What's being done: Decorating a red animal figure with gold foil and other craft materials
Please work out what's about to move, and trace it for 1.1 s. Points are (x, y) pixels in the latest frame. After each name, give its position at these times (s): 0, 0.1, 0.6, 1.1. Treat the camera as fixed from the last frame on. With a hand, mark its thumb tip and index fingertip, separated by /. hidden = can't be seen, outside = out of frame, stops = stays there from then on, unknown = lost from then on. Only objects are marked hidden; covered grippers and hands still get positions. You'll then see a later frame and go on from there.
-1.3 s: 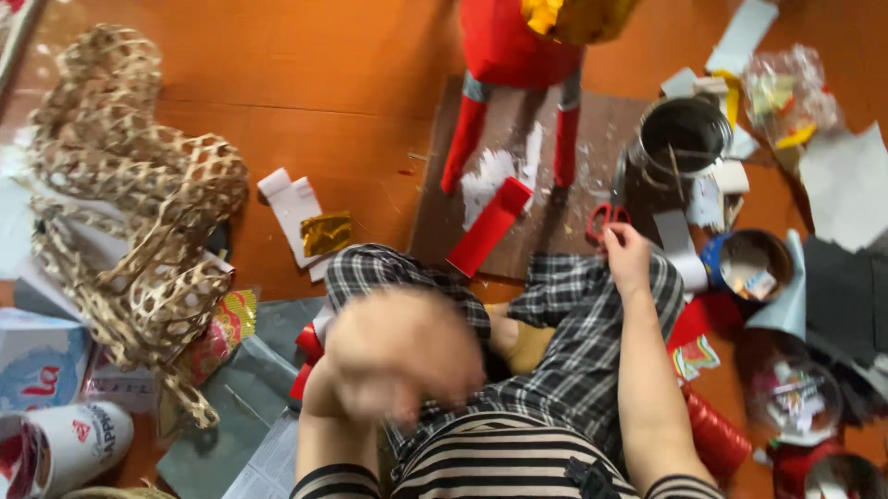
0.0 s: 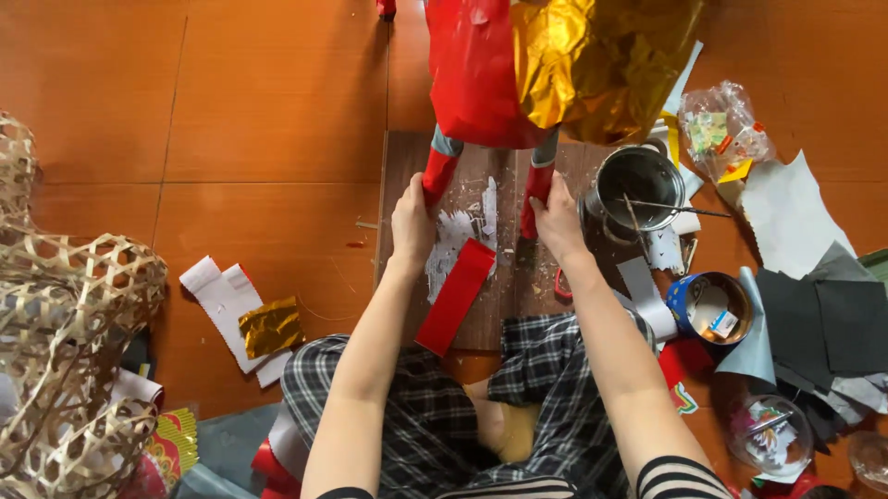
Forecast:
red animal figure with gold foil: (497, 72) (495, 74) (475, 19) (476, 35)
left hand: (436, 203)/(424, 175) (437, 204)/(424, 174) (418, 216)/(393, 178) (405, 214)/(393, 172)
right hand: (529, 199)/(539, 169) (532, 199)/(544, 165) (474, 186)/(477, 183) (467, 76)/(480, 79)

